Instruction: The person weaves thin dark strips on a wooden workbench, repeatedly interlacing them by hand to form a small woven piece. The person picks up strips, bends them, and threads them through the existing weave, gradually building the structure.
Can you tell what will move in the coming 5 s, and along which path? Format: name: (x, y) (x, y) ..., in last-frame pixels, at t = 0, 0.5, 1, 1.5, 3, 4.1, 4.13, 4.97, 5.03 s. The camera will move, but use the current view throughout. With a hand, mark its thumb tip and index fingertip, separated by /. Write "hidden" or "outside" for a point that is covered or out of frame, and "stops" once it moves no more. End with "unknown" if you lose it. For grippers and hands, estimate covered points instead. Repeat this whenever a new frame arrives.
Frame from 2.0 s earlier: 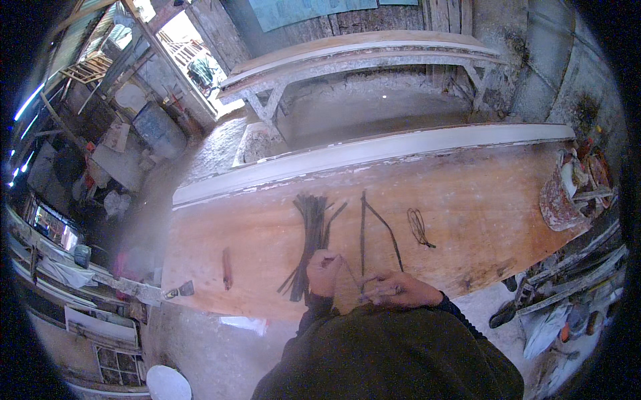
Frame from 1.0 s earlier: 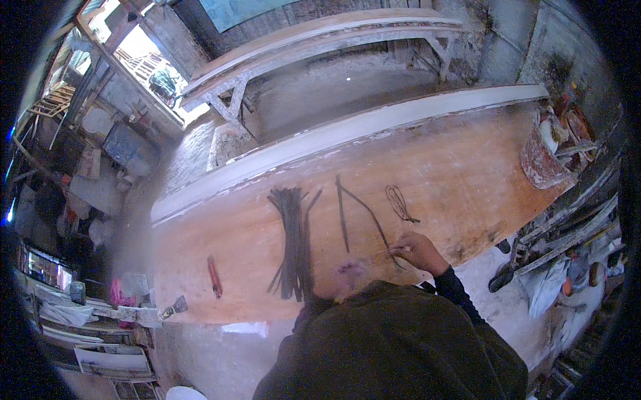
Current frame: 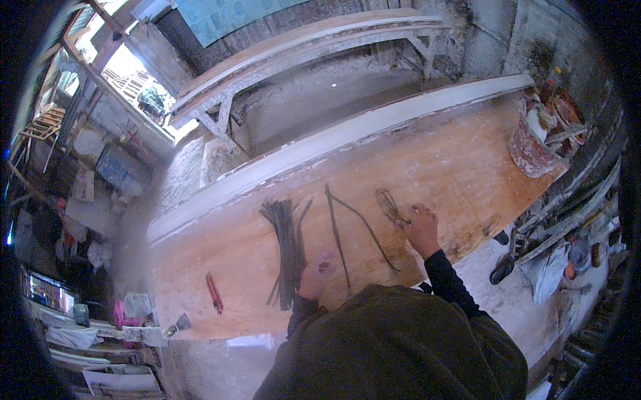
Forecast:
thin dark strip: (364, 221) (364, 220) (373, 279) (371, 265) (353, 228) (333, 239) stops
left hand: (333, 267)/(331, 253) (344, 271)/(343, 260) (360, 261)/(364, 247) (325, 271)/(326, 266) (358, 261)/(362, 258) (345, 257)/(348, 254) (345, 257)/(348, 254) (347, 262)/(348, 260) (347, 263)/(347, 262)
right hand: (401, 221)/(407, 216) (388, 264)/(393, 257) (387, 285)/(386, 276) (423, 262)/(424, 261) (361, 261)/(365, 259) (361, 270)/(360, 264) (361, 269)/(360, 263) stops

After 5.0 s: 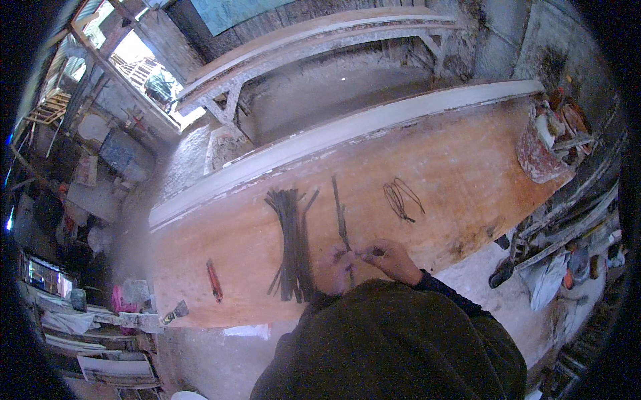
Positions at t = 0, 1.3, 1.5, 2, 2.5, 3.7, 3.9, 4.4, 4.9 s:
thin dark strip: (344, 229) (372, 236) (373, 241) (363, 255) (382, 232) (377, 242) (377, 241) (365, 262) (364, 268)
left hand: (351, 256)/(352, 254) (362, 256)/(363, 256) (363, 258)/(362, 257) (360, 257)/(353, 257) (362, 257)/(358, 256) (362, 260)/(340, 237) (364, 257)/(347, 238) (360, 254)/(362, 252) (365, 266)/(364, 261)

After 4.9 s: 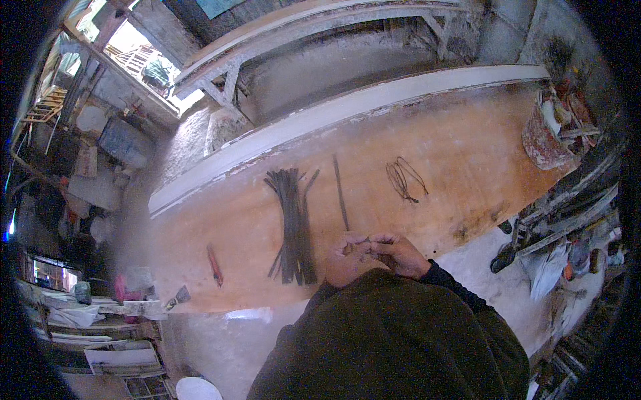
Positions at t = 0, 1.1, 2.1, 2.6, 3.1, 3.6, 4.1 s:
thin dark strip: (365, 250) (366, 238) (359, 237) (356, 244) (360, 245) (369, 232) (358, 243)
left hand: (366, 248)/(365, 243) (353, 236)/(345, 220) (340, 234)/(340, 227) (337, 234)/(334, 233) (346, 238)/(343, 238) (352, 248)/(350, 248) (341, 233)/(337, 230)
right hand: (373, 246)/(368, 244) (371, 248)/(374, 244) (379, 227)/(375, 234) (373, 250)/(365, 251) (377, 247)/(375, 244) (387, 221)/(389, 214) (375, 261)/(374, 256)

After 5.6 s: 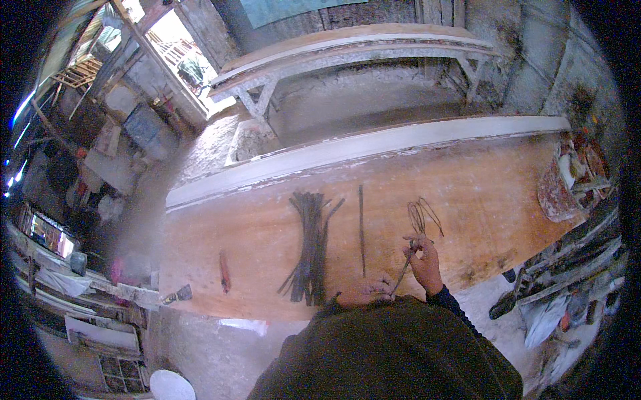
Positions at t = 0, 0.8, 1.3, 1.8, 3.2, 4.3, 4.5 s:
thin dark strip: (403, 272) (375, 270) (379, 268) (383, 261) (372, 277) stops
left hand: (388, 300)/(390, 294) (361, 261)/(356, 260) (371, 269)/(370, 267) (359, 266)/(356, 262) (361, 266)/(359, 261) (352, 261)/(346, 262) (358, 268)/(356, 263)
right hand: (404, 251)/(405, 247) (385, 288)/(387, 284) (390, 270)/(395, 269) (401, 261)/(402, 255) (382, 293)/(380, 288) (375, 294)/(373, 291) (382, 290)/(383, 287)

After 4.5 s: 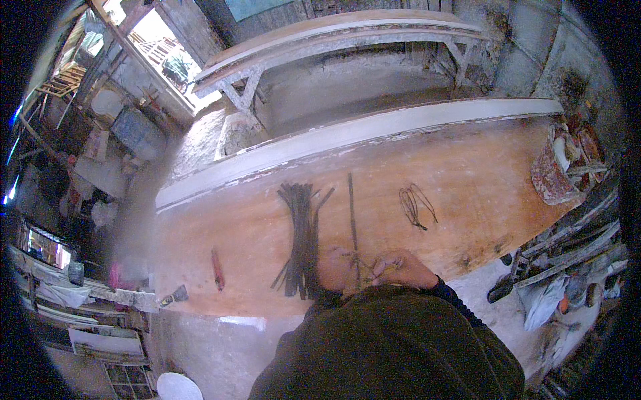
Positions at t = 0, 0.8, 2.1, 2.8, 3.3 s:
thin dark strip: (365, 266) (393, 254) (385, 260) (386, 257) (363, 264)
left hand: (352, 259)/(349, 253) (380, 280)/(380, 272) (370, 266)/(369, 265) (376, 277)/(376, 276) (350, 254)/(345, 252)
right hand: (376, 281)/(377, 278) (400, 241)/(403, 238) (394, 250)/(400, 246) (392, 246)/(394, 243) (384, 274)/(381, 271)

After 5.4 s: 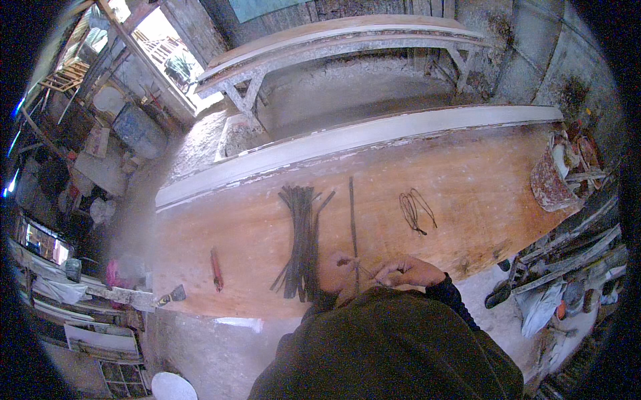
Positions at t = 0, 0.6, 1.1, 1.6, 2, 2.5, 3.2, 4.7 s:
thin dark strip: (367, 271) (374, 265) (386, 262) (386, 263) (385, 263) (384, 263) (386, 261) (412, 217)
left hand: (357, 260)/(352, 262) (361, 265)/(357, 265) (375, 276)/(374, 274) (374, 275)/(372, 273) (373, 274)/(372, 274) (373, 274)/(373, 274) (375, 279)/(373, 278) (355, 255)/(350, 253)
right hand: (386, 285)/(378, 281) (385, 272)/(390, 270) (391, 254)/(389, 247) (391, 254)/(393, 252) (390, 254)/(393, 252) (392, 256)/(393, 254) (393, 253)/(400, 250) (412, 245)/(417, 244)

